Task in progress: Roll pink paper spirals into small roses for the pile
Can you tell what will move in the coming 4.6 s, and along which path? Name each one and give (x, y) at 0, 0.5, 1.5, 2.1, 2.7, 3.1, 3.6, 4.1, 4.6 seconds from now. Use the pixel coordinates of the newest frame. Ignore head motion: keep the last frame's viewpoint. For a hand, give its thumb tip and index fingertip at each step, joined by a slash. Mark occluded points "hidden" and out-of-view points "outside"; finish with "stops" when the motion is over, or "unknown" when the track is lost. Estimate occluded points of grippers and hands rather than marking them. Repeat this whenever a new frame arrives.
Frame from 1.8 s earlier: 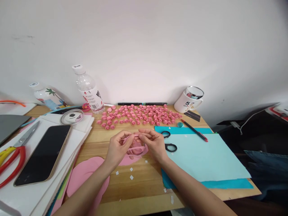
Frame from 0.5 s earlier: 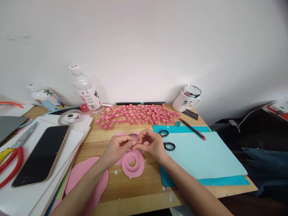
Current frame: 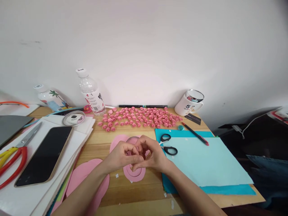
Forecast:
pink paper spiral rolled into a rose: (135, 169) (136, 165) (141, 152) (141, 150) (140, 148) (140, 147) stops
left hand: (144, 160)/(137, 163) (136, 141)/(136, 150) (134, 137)/(135, 130) (134, 138)/(135, 135) (133, 136)/(135, 132) (134, 137)/(135, 135) stops
right hand: (133, 172)/(138, 151) (137, 148)/(139, 144) (146, 134)/(146, 128) (144, 136)/(147, 135) (146, 135)/(145, 133) (146, 134)/(147, 131) (146, 133)/(145, 131) (146, 134)/(147, 133) (145, 134)/(147, 134)

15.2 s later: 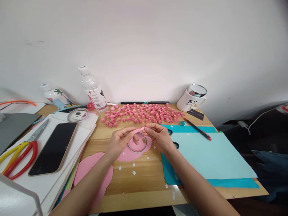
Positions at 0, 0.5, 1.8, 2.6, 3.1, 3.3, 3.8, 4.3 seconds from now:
left hand: (136, 132)/(139, 129) (136, 132)/(140, 129) (137, 132)/(141, 129) (136, 132)/(141, 133) (137, 133)/(138, 140) (138, 133)/(139, 138) (136, 133)/(140, 132) (137, 134)/(141, 134)
right hand: (147, 129)/(146, 126) (146, 129)/(146, 127) (147, 128)/(146, 127) (145, 131)/(144, 129) (144, 132)/(144, 129) (143, 133)/(145, 131) (144, 131)/(145, 129) (144, 133)/(146, 132)

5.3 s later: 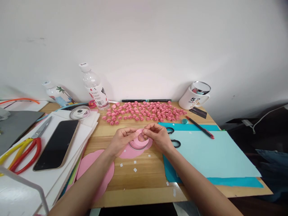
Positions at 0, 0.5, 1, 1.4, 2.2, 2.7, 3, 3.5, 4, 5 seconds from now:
pink paper spiral rolled into a rose: (141, 137) (141, 136) (141, 136) (141, 136) (141, 137) (140, 135) (140, 136) (140, 136) (137, 131) (142, 132)
left hand: (139, 134)/(142, 134) (139, 132)/(142, 134) (140, 134)/(143, 133) (140, 134)/(143, 134) (141, 135)/(143, 134) (140, 132)/(142, 135) (140, 134)/(142, 135) (141, 135)/(141, 136) (136, 130)/(137, 131) (142, 137)/(143, 134)
right hand: (145, 130)/(146, 131) (145, 129)/(144, 128) (144, 130)/(143, 129) (145, 130)/(144, 127) (142, 134)/(145, 132) (142, 133)/(142, 129) (140, 137)/(144, 133) (136, 143)/(141, 135) (137, 142)/(138, 127) (144, 132)/(145, 123)

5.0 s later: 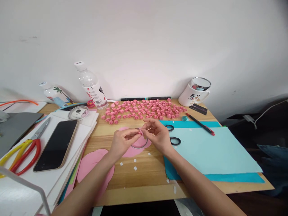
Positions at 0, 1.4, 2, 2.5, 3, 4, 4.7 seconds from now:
right hand: (143, 130)/(144, 122) (139, 135)/(138, 131) (141, 133)/(139, 132) (143, 133)/(138, 134) (143, 132)/(143, 135) (140, 133)/(140, 135) (141, 135)/(141, 137)

